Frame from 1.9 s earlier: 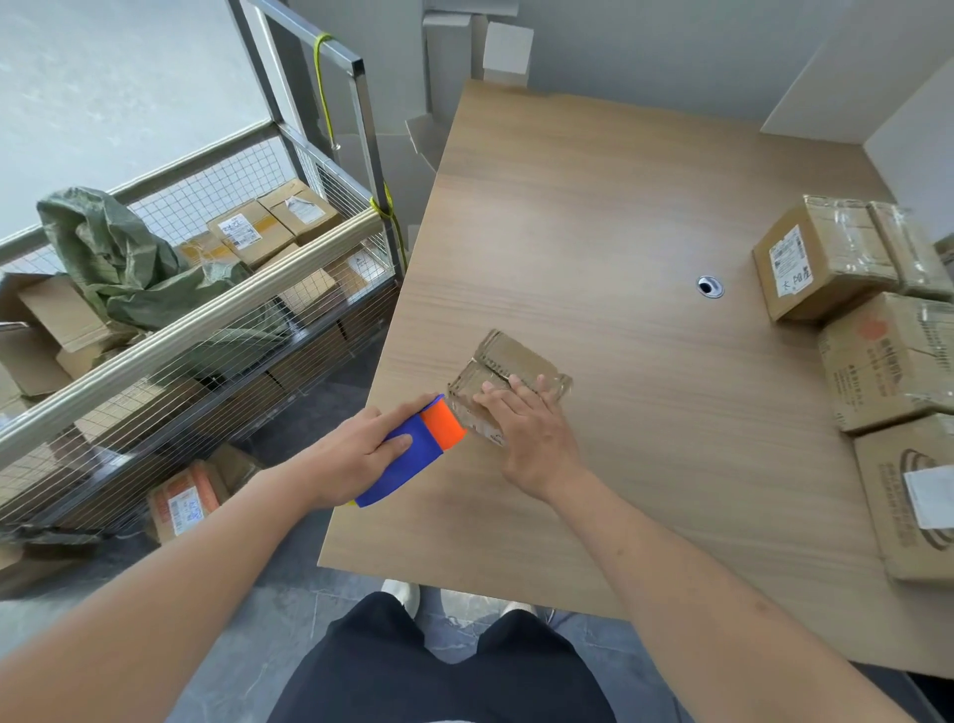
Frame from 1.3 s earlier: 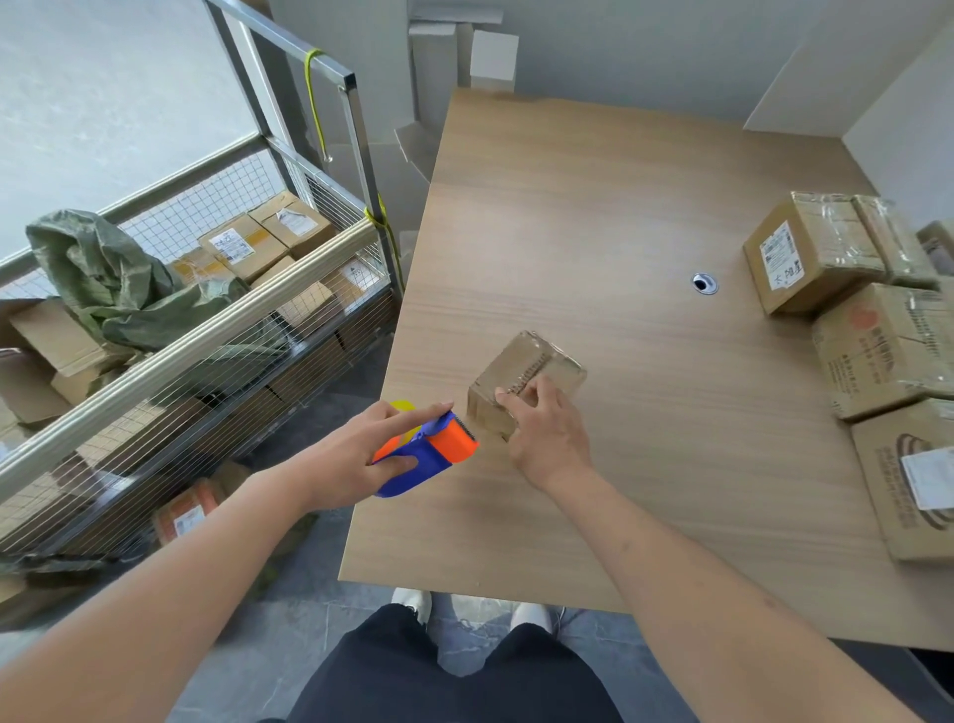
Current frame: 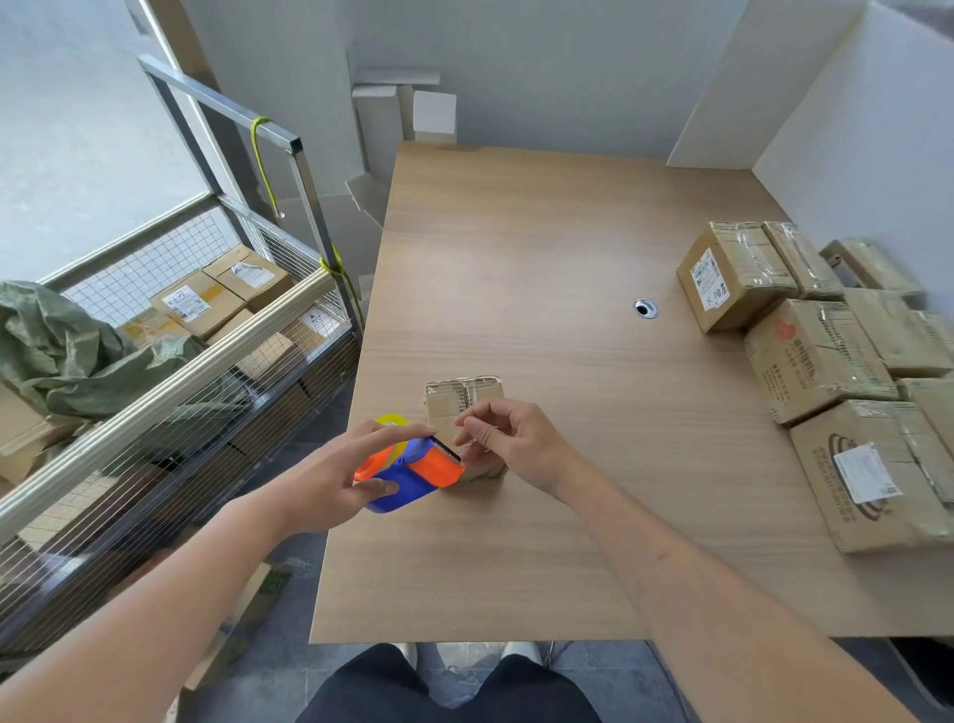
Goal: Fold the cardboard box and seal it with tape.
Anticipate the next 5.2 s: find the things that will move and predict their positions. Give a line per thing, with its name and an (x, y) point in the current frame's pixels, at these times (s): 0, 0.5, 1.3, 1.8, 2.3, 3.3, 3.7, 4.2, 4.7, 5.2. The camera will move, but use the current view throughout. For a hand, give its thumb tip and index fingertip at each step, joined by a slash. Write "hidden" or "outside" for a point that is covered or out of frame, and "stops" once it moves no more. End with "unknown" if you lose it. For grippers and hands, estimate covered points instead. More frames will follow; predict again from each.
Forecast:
blue and orange tape dispenser: (404, 467) (417, 465) (378, 494) (382, 494) (383, 490) (365, 503) (373, 505) (360, 506) (381, 499) (403, 496)
left hand: (391, 481)/(426, 426) (407, 477)/(445, 421) (384, 472)/(418, 436) (395, 460)/(428, 430) (399, 450)/(432, 423) (379, 462)/(407, 432) (389, 464)/(414, 439) (373, 465)/(393, 431) (422, 495)/(404, 440) (396, 474)/(402, 441)
right hand: (466, 426)/(463, 427) (459, 428)/(462, 423) (517, 439)/(520, 442) (516, 446)/(518, 449) (503, 443)/(506, 406) (452, 465)/(444, 425) (433, 462)/(441, 426) (430, 462)/(440, 429) (436, 462)/(448, 431) (444, 452)/(458, 443)

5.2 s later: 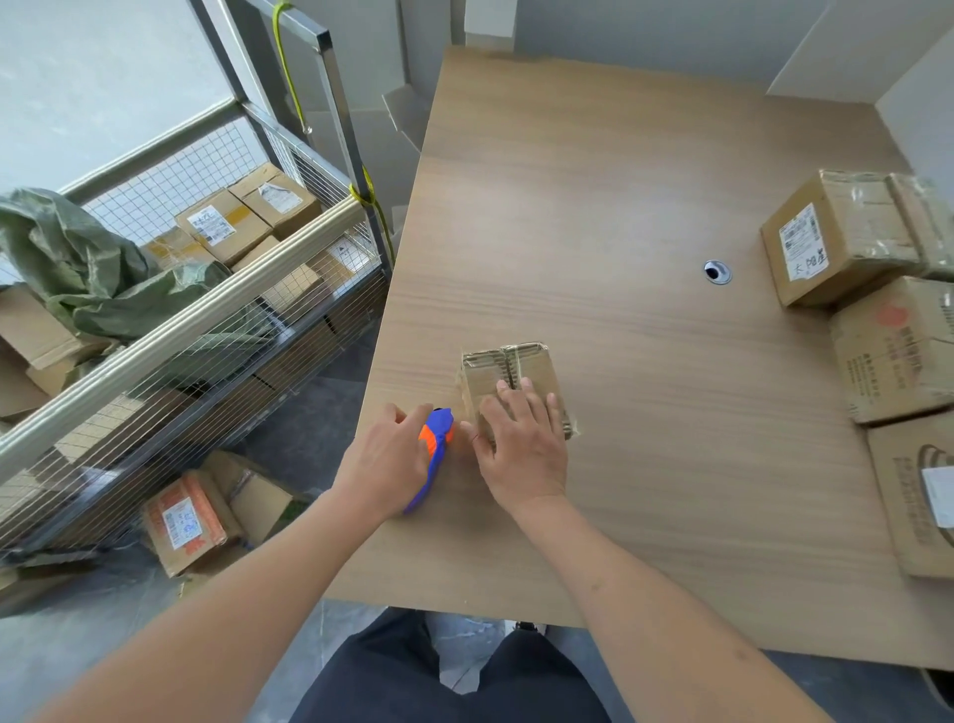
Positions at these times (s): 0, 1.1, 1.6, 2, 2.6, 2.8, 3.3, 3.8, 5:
small brown cardboard box: (514, 397) (519, 403) (519, 404) (526, 403) (527, 403) (532, 407) (535, 408) (543, 414) (548, 421)
blue and orange tape dispenser: (423, 458) (392, 468) stops
left hand: (416, 441)/(426, 405) (490, 467)/(489, 418) (505, 466)/(494, 420) (558, 451)/(519, 409) (555, 454)/(524, 410) (530, 471)/(522, 414) (532, 473)/(520, 420) (517, 469)/(534, 443) (540, 479)/(535, 420)
right hand: (471, 423)/(488, 414) (533, 455)/(523, 412) (569, 448)/(566, 433) (587, 454)/(598, 436) (592, 434)/(584, 423) (570, 442)/(592, 408) (574, 448)/(553, 435) (539, 488)/(565, 428) (574, 491)/(569, 441)

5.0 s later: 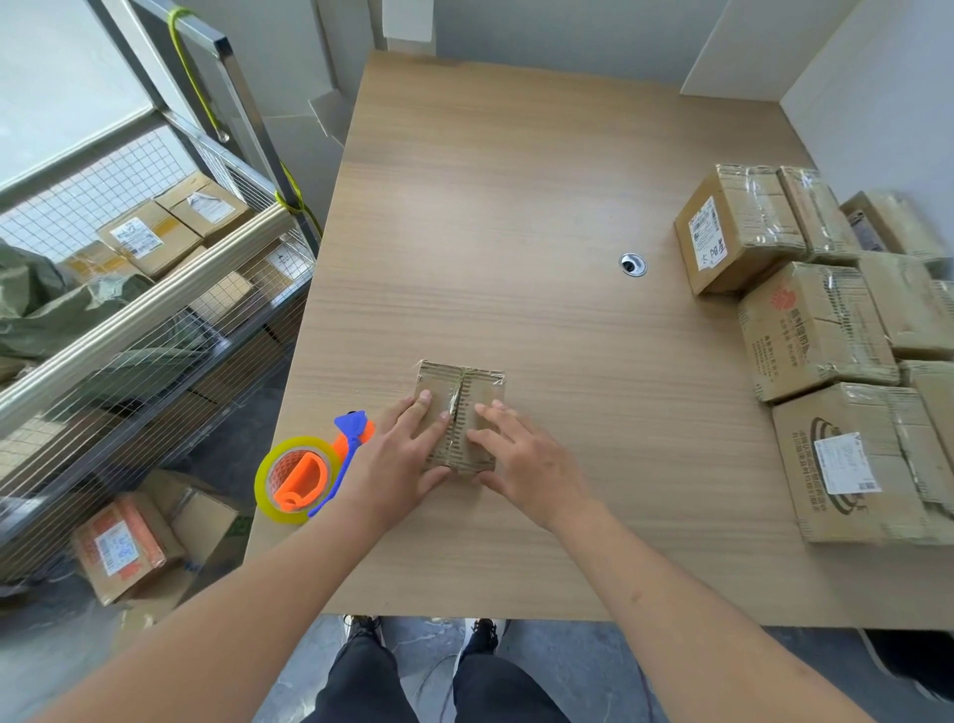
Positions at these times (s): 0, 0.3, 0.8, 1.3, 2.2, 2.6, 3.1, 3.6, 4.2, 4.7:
small brown cardboard box: (459, 417) (455, 416) (455, 418) (463, 415) (457, 415) (452, 414) (456, 418) (516, 412) (862, 504) (893, 427)
left hand: (446, 474)/(440, 417) (426, 473)/(434, 424) (421, 465)/(436, 423) (431, 478)/(438, 438) (419, 464)/(438, 432) (374, 449)/(391, 400) (369, 405)/(382, 357) (413, 369)/(430, 305) (740, 437)/(737, 346) (794, 361)/(784, 305)
right hand: (480, 484)/(474, 436) (490, 475)/(476, 438) (503, 471)/(475, 436) (519, 456)/(520, 417) (441, 474)/(455, 419) (410, 470)/(452, 395) (407, 440)/(450, 371) (447, 417)/(526, 334) (787, 513)/(867, 395) (838, 428)/(884, 352)

